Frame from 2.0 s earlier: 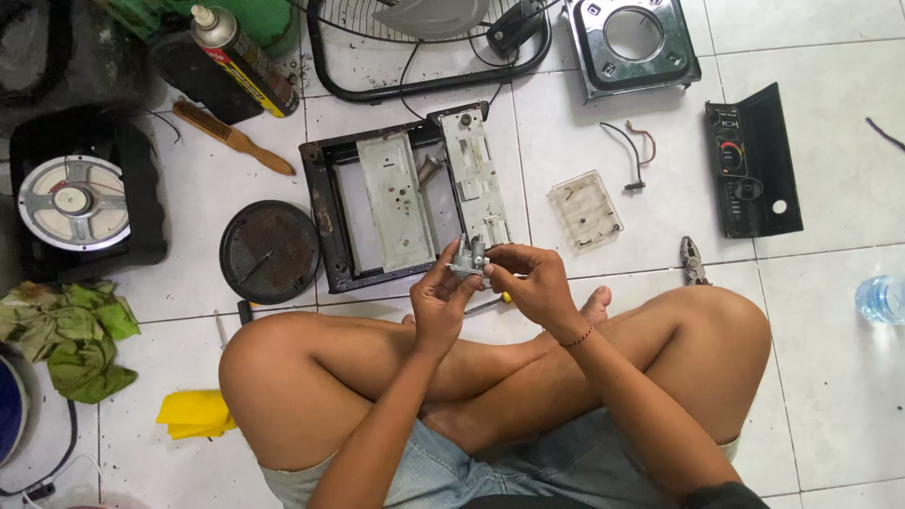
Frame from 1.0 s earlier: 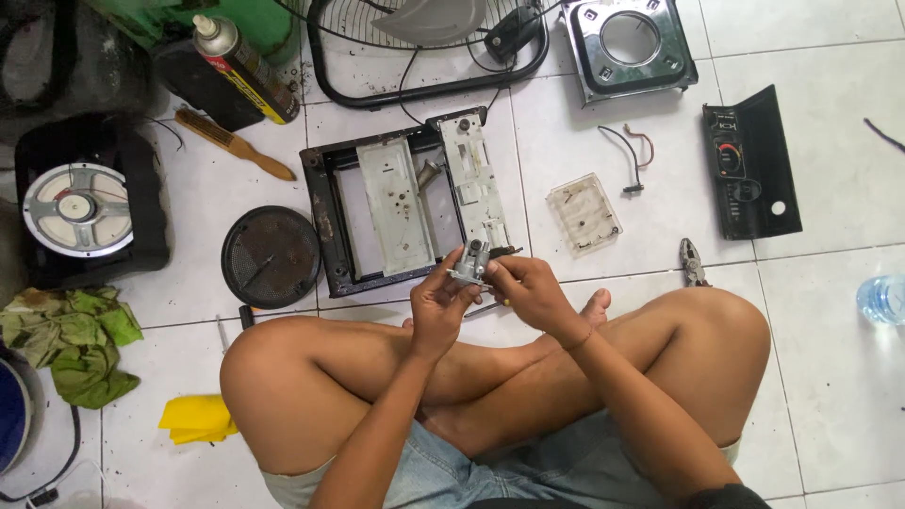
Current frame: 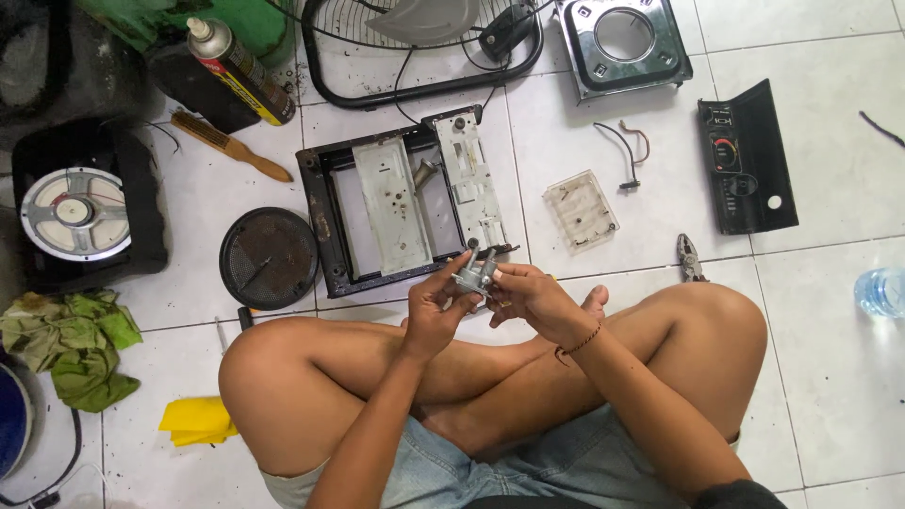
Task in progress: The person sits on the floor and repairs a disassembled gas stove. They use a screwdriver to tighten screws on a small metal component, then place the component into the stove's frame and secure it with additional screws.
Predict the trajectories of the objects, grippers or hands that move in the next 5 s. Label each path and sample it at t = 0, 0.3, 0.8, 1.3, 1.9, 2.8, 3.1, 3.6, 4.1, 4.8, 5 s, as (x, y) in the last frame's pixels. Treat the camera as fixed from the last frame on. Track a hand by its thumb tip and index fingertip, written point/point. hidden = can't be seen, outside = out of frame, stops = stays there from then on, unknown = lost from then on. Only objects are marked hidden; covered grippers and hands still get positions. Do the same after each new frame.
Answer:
small silver metal gas valve: (475, 274) (468, 265) (472, 274) (464, 271) (461, 290) (455, 286) (461, 290) (463, 284) (451, 278) (470, 283) (471, 282)
left hand: (480, 298)/(465, 256) (471, 282)/(454, 246) (478, 299)/(463, 258) (470, 281)/(450, 239) (459, 269)/(459, 286) (441, 260)/(457, 269) (448, 266)/(459, 277) (460, 281)/(466, 276) (477, 278)/(461, 270) (485, 297)/(483, 274) (484, 297)/(483, 271)
right hand: (489, 272)/(484, 288) (485, 276)/(483, 266) (486, 274)/(488, 290) (487, 273)/(490, 280) (475, 295)/(481, 295) (469, 285)/(468, 277) (475, 289)/(471, 288) (480, 281)/(473, 288) (572, 244)/(558, 236) (612, 221)/(605, 215) (608, 216)/(601, 213)

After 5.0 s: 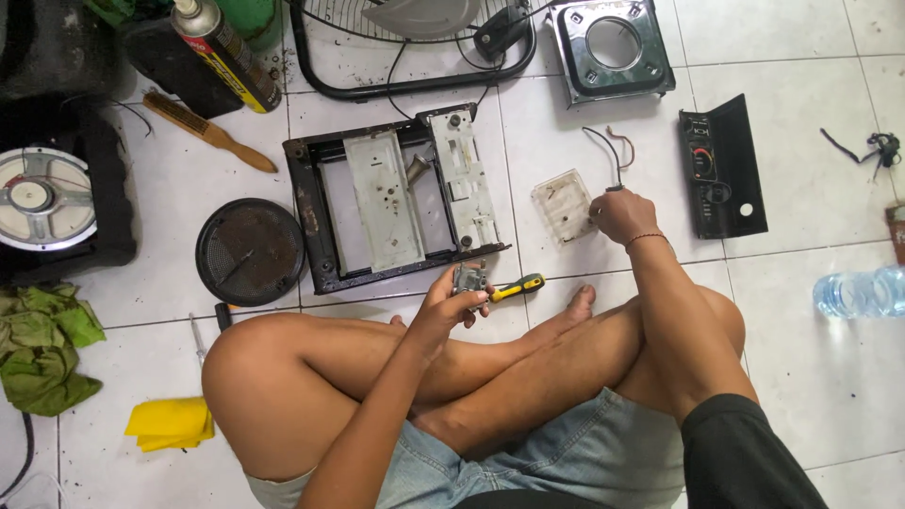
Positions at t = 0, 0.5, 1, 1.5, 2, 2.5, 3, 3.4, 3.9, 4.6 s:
left hand: (484, 295)/(481, 269) (482, 299)/(482, 271) (482, 298)/(483, 271) (479, 298)/(483, 270) (476, 298)/(479, 265) (471, 295)/(478, 265) (471, 291)/(476, 262) stops
right hand: (597, 217)/(590, 214) (587, 220)/(581, 214) (578, 222)/(578, 216) (594, 204)/(595, 200) (491, 275)/(486, 270) (491, 271)/(481, 267) (583, 205)/(576, 196) (598, 219)/(590, 209) (589, 218)/(586, 216) (590, 213)/(584, 205)

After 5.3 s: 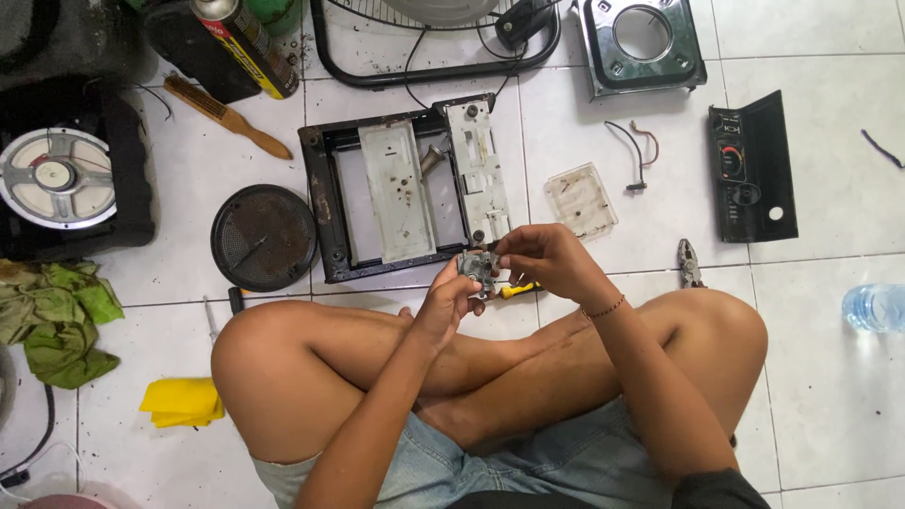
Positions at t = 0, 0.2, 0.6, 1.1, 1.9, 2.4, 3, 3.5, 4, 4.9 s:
left hand: (477, 287)/(484, 257) (478, 287)/(485, 256) (480, 287)/(485, 257) (478, 287)/(483, 256) (478, 275)/(479, 258) (482, 278)/(485, 263) (482, 291)/(489, 275) (479, 286)/(485, 269) (476, 281)/(483, 263) (479, 280)/(482, 260)
right hand: (500, 265)/(497, 254) (498, 267)/(496, 252) (498, 265)/(492, 255) (496, 265)/(485, 255) (485, 272)/(475, 262) (495, 272)/(479, 262) (494, 286)/(483, 278) (577, 222)/(564, 199) (605, 220)/(608, 219) (609, 219)/(612, 218)

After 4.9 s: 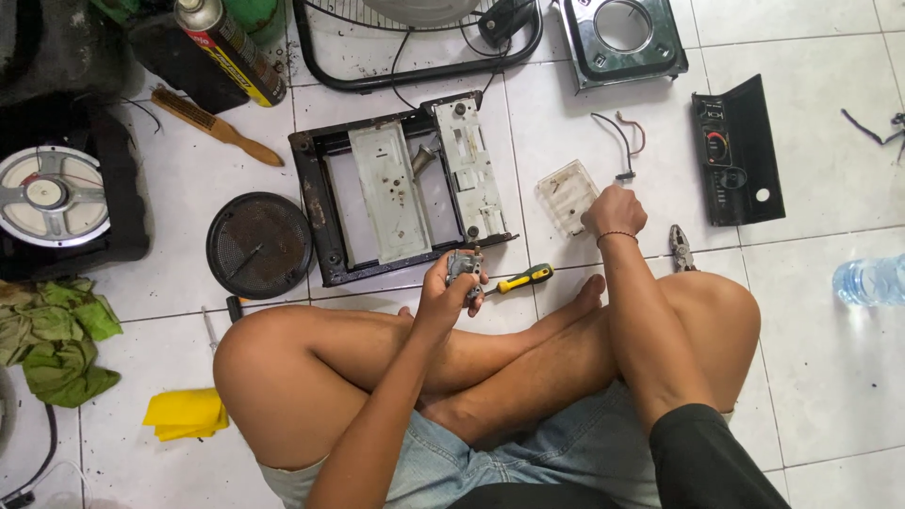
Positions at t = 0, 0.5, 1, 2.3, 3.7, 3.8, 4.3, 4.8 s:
left hand: (476, 277)/(478, 257) (476, 277)/(479, 259) (477, 277)/(480, 259) (481, 280)/(483, 262) (478, 279)/(472, 253) (479, 277)/(469, 251) (481, 277)/(467, 251) (481, 280)/(462, 248)
right hand: (600, 212)/(604, 210) (598, 215)/(603, 214) (603, 205)/(602, 210) (497, 268)/(488, 260) (491, 266)/(488, 258) stops

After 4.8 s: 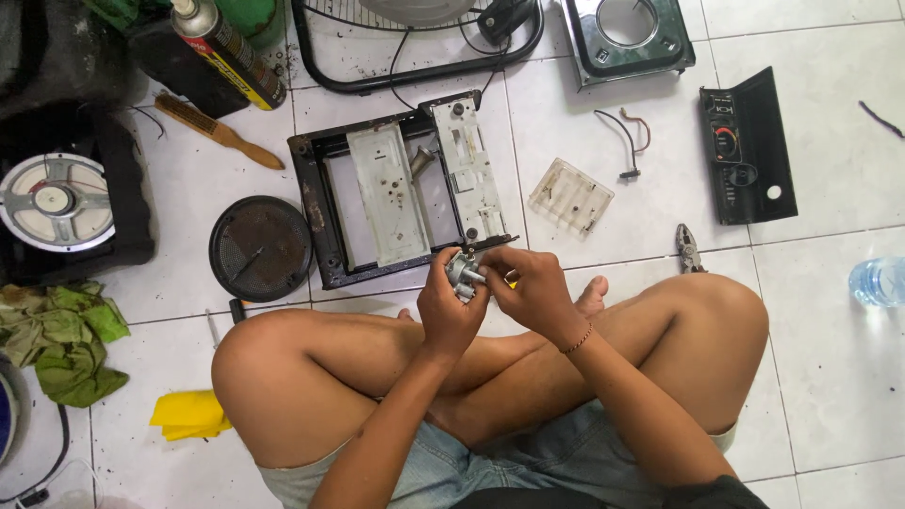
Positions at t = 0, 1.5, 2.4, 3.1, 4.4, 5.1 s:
left hand: (477, 282)/(457, 251) (464, 269)/(461, 249) (454, 274)/(466, 248) (461, 275)/(469, 252) (452, 257)/(477, 261) (459, 264)/(470, 245)
right hand: (483, 269)/(481, 262) (595, 199)/(597, 195) (488, 273)/(484, 267) (483, 275)/(479, 269) (489, 274)/(480, 281) (492, 275)/(485, 272)

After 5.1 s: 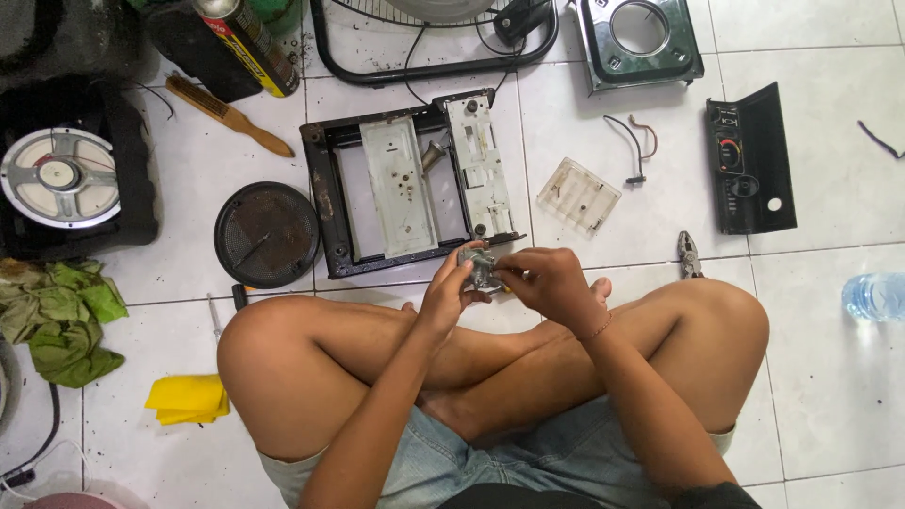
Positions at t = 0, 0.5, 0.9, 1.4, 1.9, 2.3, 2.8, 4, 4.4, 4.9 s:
small silver metal gas valve: (479, 269) (485, 270) (483, 261) (482, 255) (480, 253) (483, 258) (479, 254) (436, 241) stops
yellow and black screwdriver: (506, 287) (506, 287) (506, 287) (506, 287) (506, 287) (506, 287) (506, 287) (554, 260) (551, 258) (544, 258)
left hand: (469, 260)/(480, 242) (479, 267)/(483, 245) (481, 263)/(478, 238) (479, 263)/(473, 238) (476, 264)/(471, 237) (483, 267)/(476, 235) (479, 266)/(471, 237) (442, 256)/(436, 218) (442, 248)/(437, 216) (440, 248)/(435, 215)
right hand: (502, 272)/(496, 268) (504, 275)/(501, 268) (506, 261)/(501, 253) (506, 255)/(502, 251) (503, 255)/(497, 249) (504, 258)/(498, 251) (500, 258)/(498, 249) (551, 266)/(543, 239) (536, 271)/(526, 254) (532, 269)/(523, 253)

